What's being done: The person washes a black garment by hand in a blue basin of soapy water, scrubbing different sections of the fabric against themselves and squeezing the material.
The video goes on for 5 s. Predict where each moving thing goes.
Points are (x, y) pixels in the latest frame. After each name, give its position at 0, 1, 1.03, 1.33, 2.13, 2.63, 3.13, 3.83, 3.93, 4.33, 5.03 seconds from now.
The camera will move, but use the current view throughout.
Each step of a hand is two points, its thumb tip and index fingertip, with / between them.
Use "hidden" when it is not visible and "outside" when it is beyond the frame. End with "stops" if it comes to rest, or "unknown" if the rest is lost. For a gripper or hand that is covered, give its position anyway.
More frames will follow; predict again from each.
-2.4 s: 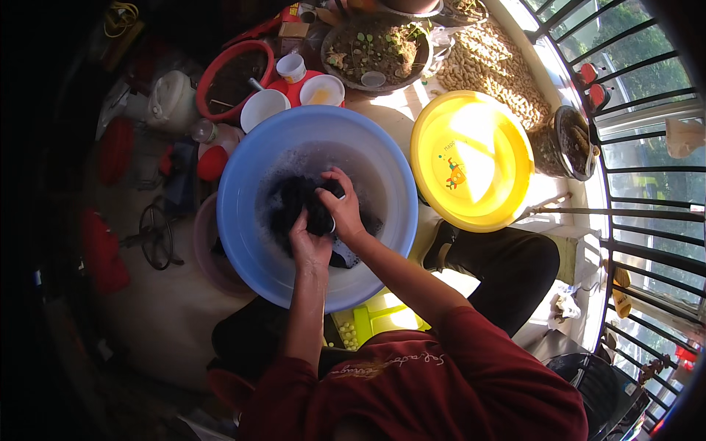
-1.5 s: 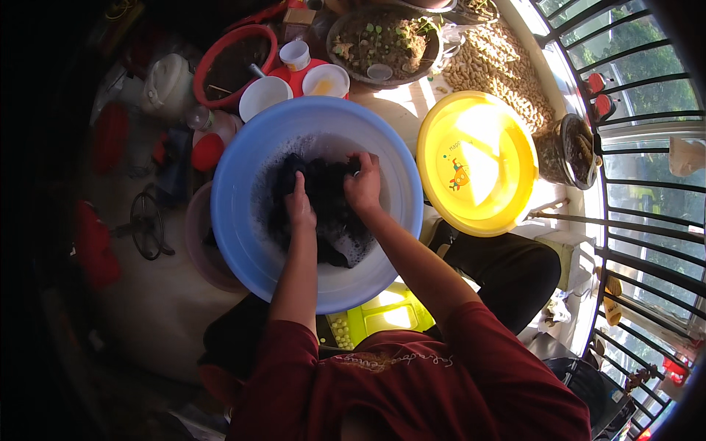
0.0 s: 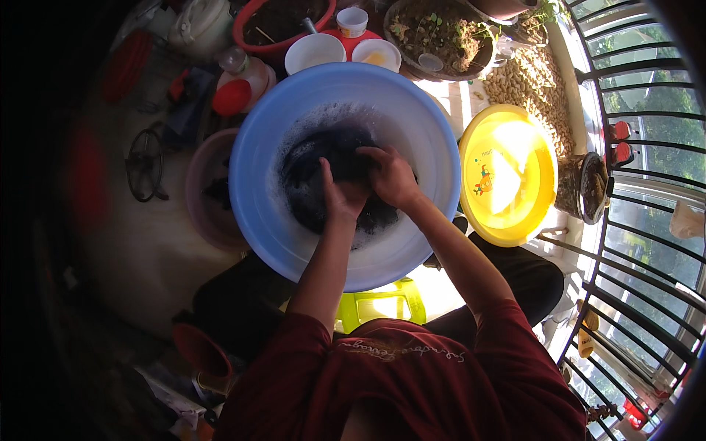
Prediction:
black garment: (340, 163) (368, 179) (367, 180) (341, 176) (363, 183) (338, 167) (364, 183) (349, 166) (352, 166) (360, 184) (350, 168)
left hand: (321, 160)/(359, 152) (361, 156)/(347, 159) (360, 151)/(350, 157) (341, 155)/(365, 151) (349, 151)/(347, 154) (334, 174)/(355, 163) (359, 156)/(346, 170) (340, 162)/(353, 158) (342, 159)/(353, 155) (352, 163)/(341, 166) (343, 165)/(359, 157)
right hand: (374, 172)/(365, 151) (378, 158)/(383, 149) (376, 159)/(379, 149) (332, 242)/(339, 208) (381, 165)/(377, 157) (338, 194)/(351, 173) (387, 181)/(384, 153) (350, 181)/(367, 162) (370, 162)/(385, 152) (383, 181)/(377, 160) (362, 161)/(376, 157)

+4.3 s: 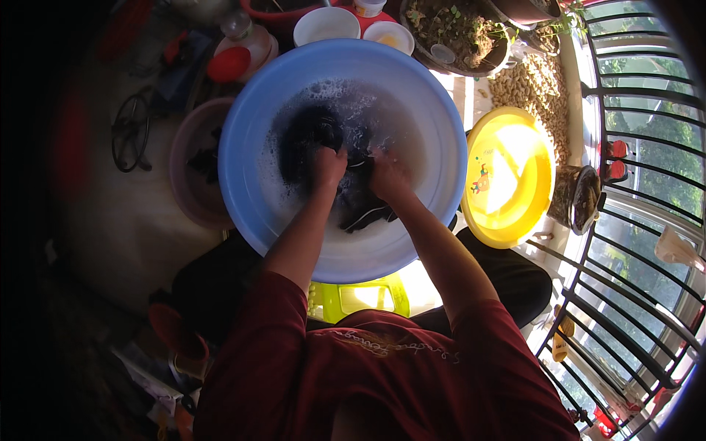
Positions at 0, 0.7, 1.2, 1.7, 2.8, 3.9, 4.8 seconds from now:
black garment: (353, 171) (348, 154) (354, 171) (338, 153) (340, 168) (352, 179) (356, 169)
left hand: (346, 148)/(333, 151) (341, 151)/(358, 144) (351, 145)/(338, 149) (332, 145)/(350, 142) (308, 152)/(351, 138) (352, 139)/(337, 137) (334, 154)/(348, 149)
right hand: (377, 170)/(373, 148) (362, 149)/(375, 145) (375, 152)/(384, 140) (324, 206)/(332, 178) (353, 247)/(329, 225) (372, 168)/(376, 137) (362, 148)/(377, 139)

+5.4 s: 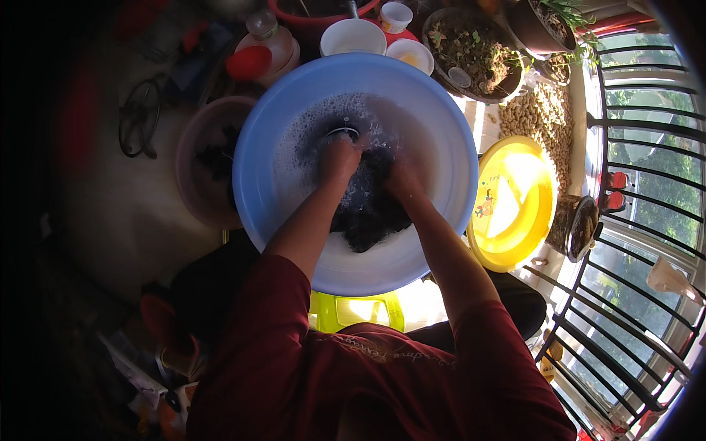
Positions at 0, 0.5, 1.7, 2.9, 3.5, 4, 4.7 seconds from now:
black garment: (366, 190) (360, 191) (359, 180) (342, 177) (331, 162) (346, 180) (346, 193)
left hand: (366, 140)/(345, 149) (346, 153)/(369, 165) (322, 164)/(340, 166) (328, 162)/(316, 125) (297, 143)/(327, 138) (328, 169)/(335, 162) (339, 150)/(333, 133)
right hand: (389, 177)/(395, 141) (350, 268)/(339, 230) (371, 169)/(366, 137) (365, 191)/(350, 162) (354, 208)/(330, 197) (335, 184)/(347, 160) (361, 168)/(358, 139)

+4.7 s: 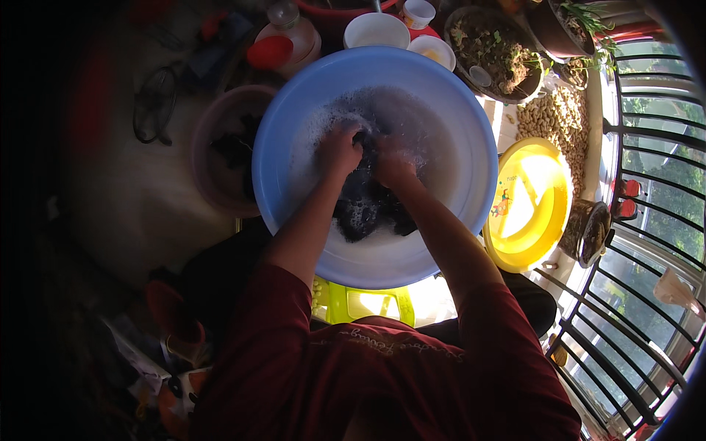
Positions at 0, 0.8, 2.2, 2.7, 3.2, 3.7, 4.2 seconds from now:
black garment: (364, 185) (363, 171) (377, 170) (378, 179) (369, 179) (379, 174) (381, 181)
left hand: (360, 143)/(353, 125) (342, 154)/(363, 160) (347, 160)/(364, 158) (362, 137)/(349, 126) (339, 125)/(334, 119) (356, 146)/(372, 135) (348, 149)/(355, 151)
right hand: (381, 162)/(378, 133) (345, 191)/(355, 171) (339, 214)/(335, 192) (400, 137)/(410, 126) (386, 154)/(380, 136) (330, 229)/(326, 201) (401, 134)/(403, 141)

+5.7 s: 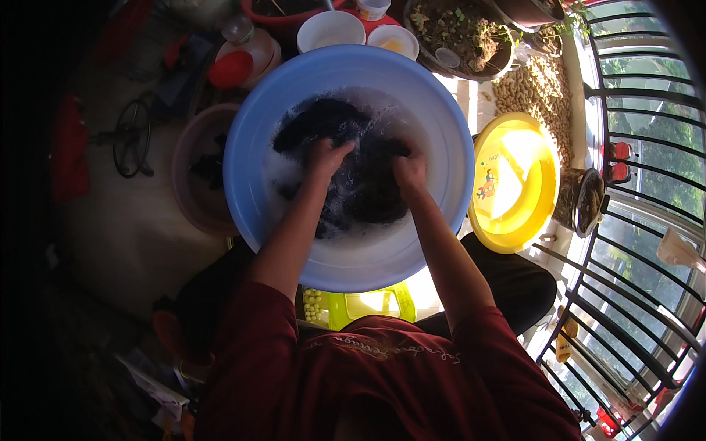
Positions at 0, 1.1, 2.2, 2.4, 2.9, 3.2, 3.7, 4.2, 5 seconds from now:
black garment: (362, 171) (358, 176) (334, 156) (355, 169) (352, 175) (349, 154) (348, 166) (356, 169) (345, 168)
left hand: (352, 140)/(348, 149) (338, 159)/(339, 174) (331, 153)/(350, 147) (335, 153)/(350, 148) (354, 142)/(335, 134) (330, 140)/(361, 140) (328, 153)/(343, 149) (350, 150)/(340, 141) (324, 155)/(335, 152)
right hand: (396, 159)/(393, 138) (386, 156)/(405, 132) (329, 201)/(336, 173) (368, 136)/(383, 135) (378, 173)/(376, 145) (365, 220)/(351, 190) (361, 142)/(375, 136) (378, 161)/(389, 142) (360, 139)/(373, 139)

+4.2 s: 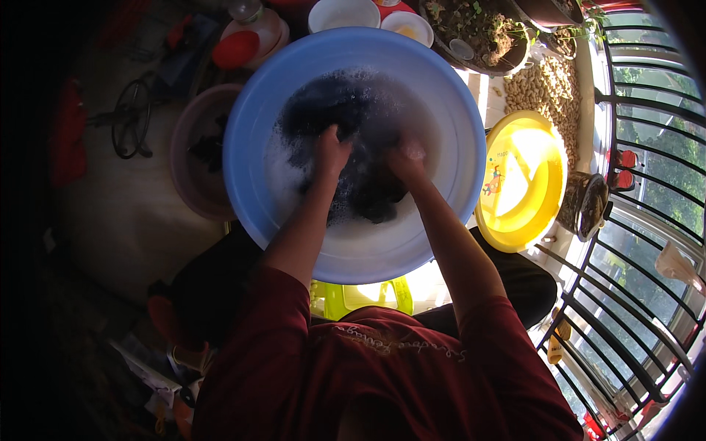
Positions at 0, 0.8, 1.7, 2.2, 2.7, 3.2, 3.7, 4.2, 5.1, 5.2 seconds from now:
black garment: (360, 157) (349, 156) (344, 142) (359, 152) (357, 155) (347, 135) (344, 161) (349, 159) (349, 155) (345, 155)
left hand: (354, 137)/(344, 127) (328, 142)/(339, 139) (335, 117)/(355, 112) (340, 131)/(352, 126) (345, 115)/(344, 119) (329, 135)/(358, 129) (326, 147)/(336, 141) (342, 121)/(323, 115) (329, 141)/(347, 135) (321, 138)/(342, 133)
right hand: (383, 149)/(395, 131) (366, 126)/(379, 127) (350, 221)/(328, 201) (378, 120)/(389, 122) (390, 120)/(390, 116) (346, 147)/(360, 135) (353, 138)/(365, 137) (365, 166)/(399, 133) (362, 129)/(385, 117) (350, 156)/(368, 137)

